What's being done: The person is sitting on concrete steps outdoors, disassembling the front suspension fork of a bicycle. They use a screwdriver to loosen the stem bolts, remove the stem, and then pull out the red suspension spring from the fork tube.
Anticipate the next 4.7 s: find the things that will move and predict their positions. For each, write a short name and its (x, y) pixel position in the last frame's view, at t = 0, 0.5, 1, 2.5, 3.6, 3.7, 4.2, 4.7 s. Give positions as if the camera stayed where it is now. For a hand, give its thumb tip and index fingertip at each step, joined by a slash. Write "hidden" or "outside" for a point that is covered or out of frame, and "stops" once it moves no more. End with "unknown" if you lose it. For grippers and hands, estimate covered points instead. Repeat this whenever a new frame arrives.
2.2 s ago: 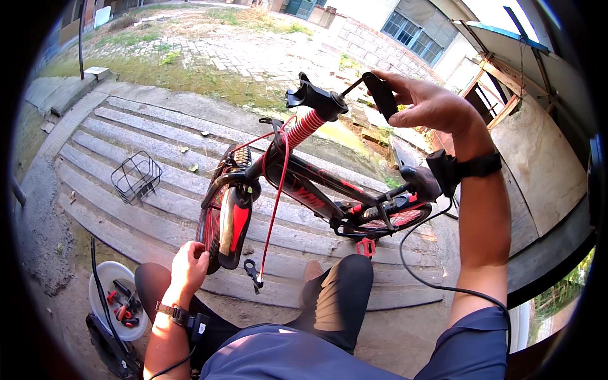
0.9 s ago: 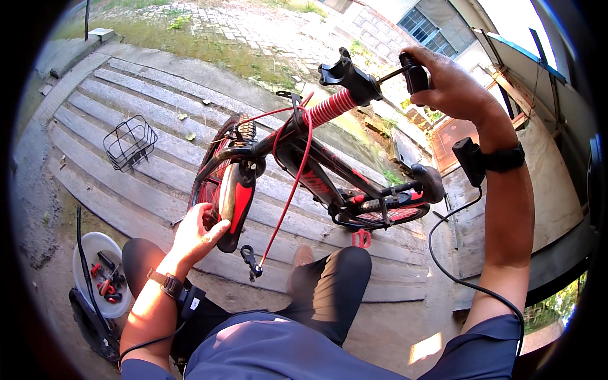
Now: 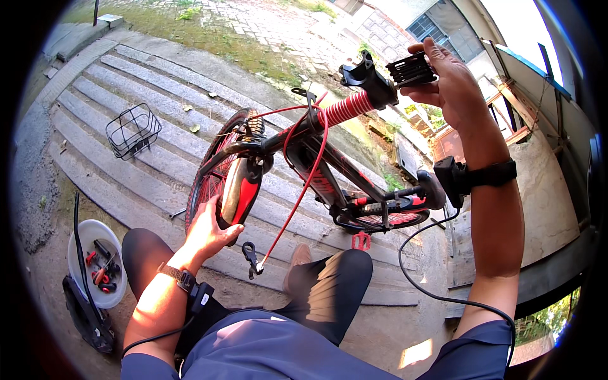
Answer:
black folding hex key multi-tool: (411, 71) (409, 70) (410, 69) (427, 34) (434, 44) (432, 47) (438, 79) (434, 83)
right hand: (427, 41)/(409, 50) (423, 46)/(407, 80) (419, 43)/(403, 68) (413, 17)/(411, 18) (423, 41)/(416, 40) (422, 50)/(415, 39) (432, 104)/(421, 62) (443, 58)/(426, 61)

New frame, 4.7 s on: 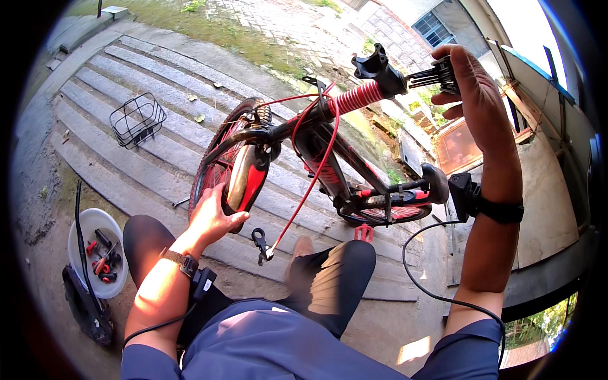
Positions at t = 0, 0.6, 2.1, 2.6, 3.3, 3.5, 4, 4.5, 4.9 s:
black folding hex key multi-tool: (443, 76) (449, 92) (429, 64) (423, 69) (417, 67) (418, 67) (416, 66) (413, 57) (408, 50)
right hand: (452, 52)/(435, 56) (457, 96)/(445, 71) (438, 75)/(425, 43) (435, 48)/(421, 66) (430, 43)/(407, 69) (429, 42)/(408, 67) (429, 40)/(412, 69) (420, 33)/(402, 44) (410, 33)/(393, 36)

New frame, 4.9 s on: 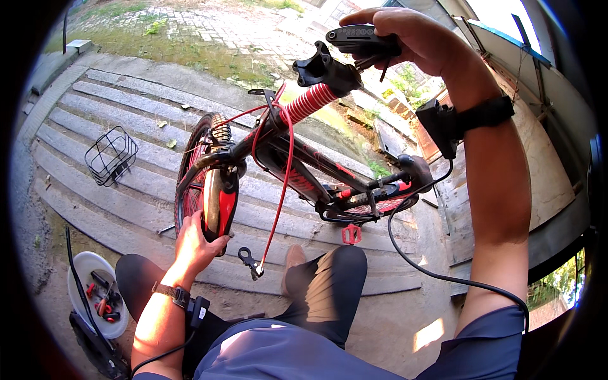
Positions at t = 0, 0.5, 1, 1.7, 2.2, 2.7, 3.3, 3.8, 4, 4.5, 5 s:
black folding hex key multi-tool: (363, 42) (360, 42) (369, 15) (386, 32) (406, 56) (402, 68) (410, 76) (405, 71) (403, 70) (393, 52) (387, 47)
right hand: (361, 22)/(345, 29) (337, 23)/(350, 41) (367, 1)/outside (397, 58)/(364, 2) (395, 63)/(393, 46) (396, 41)/(403, 53) (420, 91)/(404, 54) (417, 96)/(391, 48) (413, 97)/(389, 52) (399, 62)/(382, 30) (389, 58)/(379, 27)

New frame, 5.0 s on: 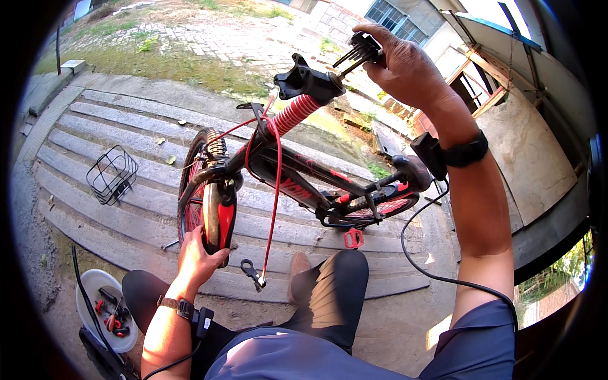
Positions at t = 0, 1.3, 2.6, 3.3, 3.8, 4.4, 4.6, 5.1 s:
black folding hex key multi-tool: (367, 49) (341, 44) (357, 67) (366, 76) (365, 75) (366, 76) (375, 68) (366, 72)
left hand: (226, 252)/(199, 226) (227, 253)/(202, 227) (227, 254)/(201, 227) (225, 252)/(199, 227) (224, 253)/(198, 229) (217, 160)/(197, 128) (301, 68)/(291, 32) (365, 69)/(367, 51)
right hand: (370, 60)/(357, 31) (350, 42)/(322, 24) (326, 70)/(365, 46) (344, 90)/(376, 42) (355, 100)/(366, 48) (365, 104)/(359, 48) (390, 94)/(367, 49) (392, 91)/(376, 62)

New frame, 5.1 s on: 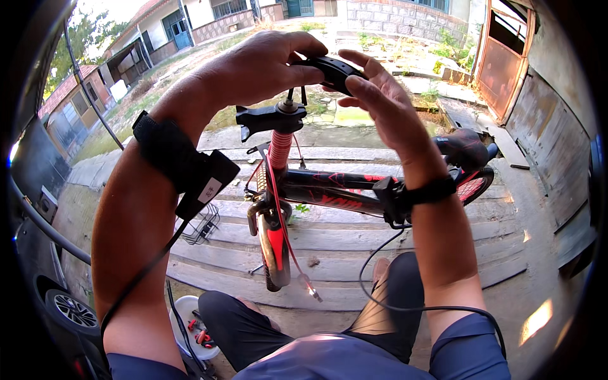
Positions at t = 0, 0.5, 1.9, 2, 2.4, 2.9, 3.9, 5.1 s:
black folding hex key multi-tool: (331, 74) (305, 51) (276, 84) (278, 87) (305, 90) (312, 80) (345, 54) (274, 81)
left hand: (323, 74)/(325, 51) (316, 57)/(284, 33) (254, 106)/(245, 92) (255, 119)/(248, 91) (289, 115)/(264, 88) (327, 104)/(330, 51) (358, 71)/(331, 49) (248, 96)/(241, 79)
right hand: (355, 81)/(344, 55) (329, 70)/(280, 76) (267, 108)/(268, 97) (266, 108)/(266, 96) (260, 110)/(263, 99) (266, 107)/(265, 104) (284, 88)/(279, 99) (287, 96)/(272, 102)

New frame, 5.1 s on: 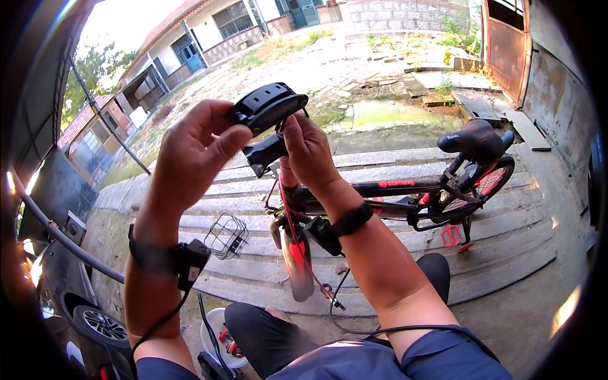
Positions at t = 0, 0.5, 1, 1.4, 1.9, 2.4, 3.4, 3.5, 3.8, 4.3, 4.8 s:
black folding hex key multi-tool: (269, 106) (286, 112) (326, 105) (274, 99) (229, 98) (305, 111) (261, 96) (259, 99) (302, 114) (324, 96) (258, 96)
left hand: (242, 128)/(236, 111) (286, 135)/(295, 87) (322, 120)/(316, 84) (344, 104)/(329, 74) (250, 65)/(246, 70) (275, 147)/(280, 91) (281, 76)/(265, 90) (277, 77)/(261, 94) (304, 129)/(296, 84) (324, 102)/(320, 68) (276, 74)/(276, 80)
right hand: (285, 118)/(273, 125) (291, 116)/(272, 116) (288, 138)/(278, 126) (280, 123)/(272, 120) (257, 130)/(255, 130) (287, 123)/(280, 127) (286, 127)/(276, 123) (287, 125)/(277, 123) (289, 126)/(279, 124) (297, 119)/(280, 114) (287, 127)/(278, 125)

